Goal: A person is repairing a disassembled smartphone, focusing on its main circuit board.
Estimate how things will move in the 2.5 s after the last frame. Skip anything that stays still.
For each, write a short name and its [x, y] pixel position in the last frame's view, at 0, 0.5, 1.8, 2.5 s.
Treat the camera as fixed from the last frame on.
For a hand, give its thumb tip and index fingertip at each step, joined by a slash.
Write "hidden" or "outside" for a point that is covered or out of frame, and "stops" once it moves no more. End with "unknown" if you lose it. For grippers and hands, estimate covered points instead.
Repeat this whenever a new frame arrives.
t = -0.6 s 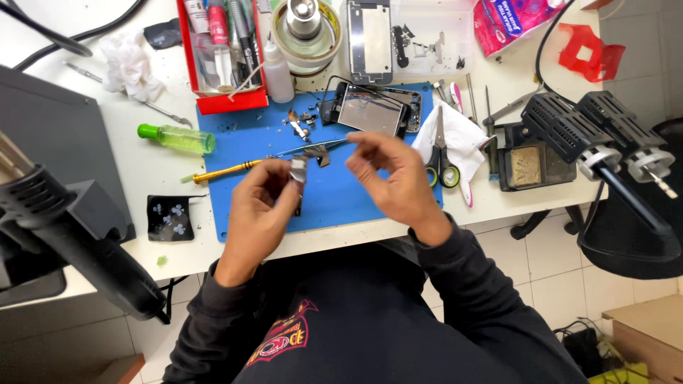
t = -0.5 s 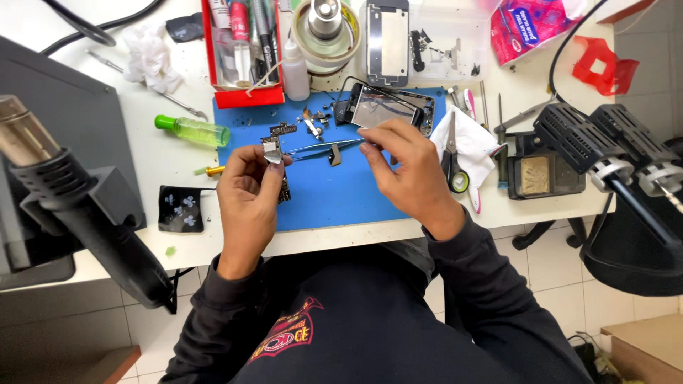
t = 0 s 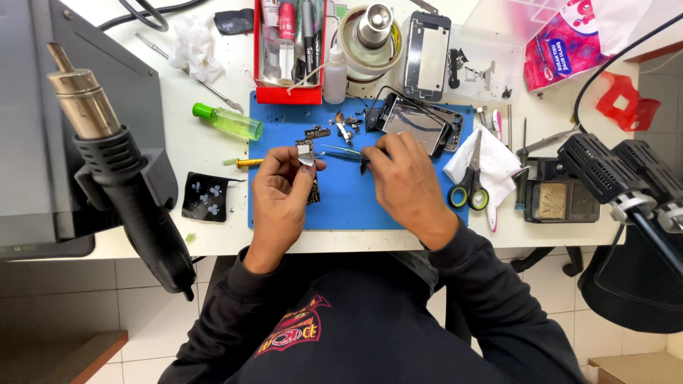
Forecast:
smartphone main circuit board with silver shield: [308, 162] [308, 160] [347, 163] [345, 165]
blue-green metal tweezers: [354, 154] [376, 155] [417, 184] [401, 189]
left hand: [309, 167]/[307, 160] [310, 161]/[309, 154] [351, 164]/[352, 149] [351, 167]/[355, 149]
right hand: [375, 160]/[367, 154] [384, 166]/[367, 147] [367, 168]/[380, 163] [351, 168]/[361, 165]

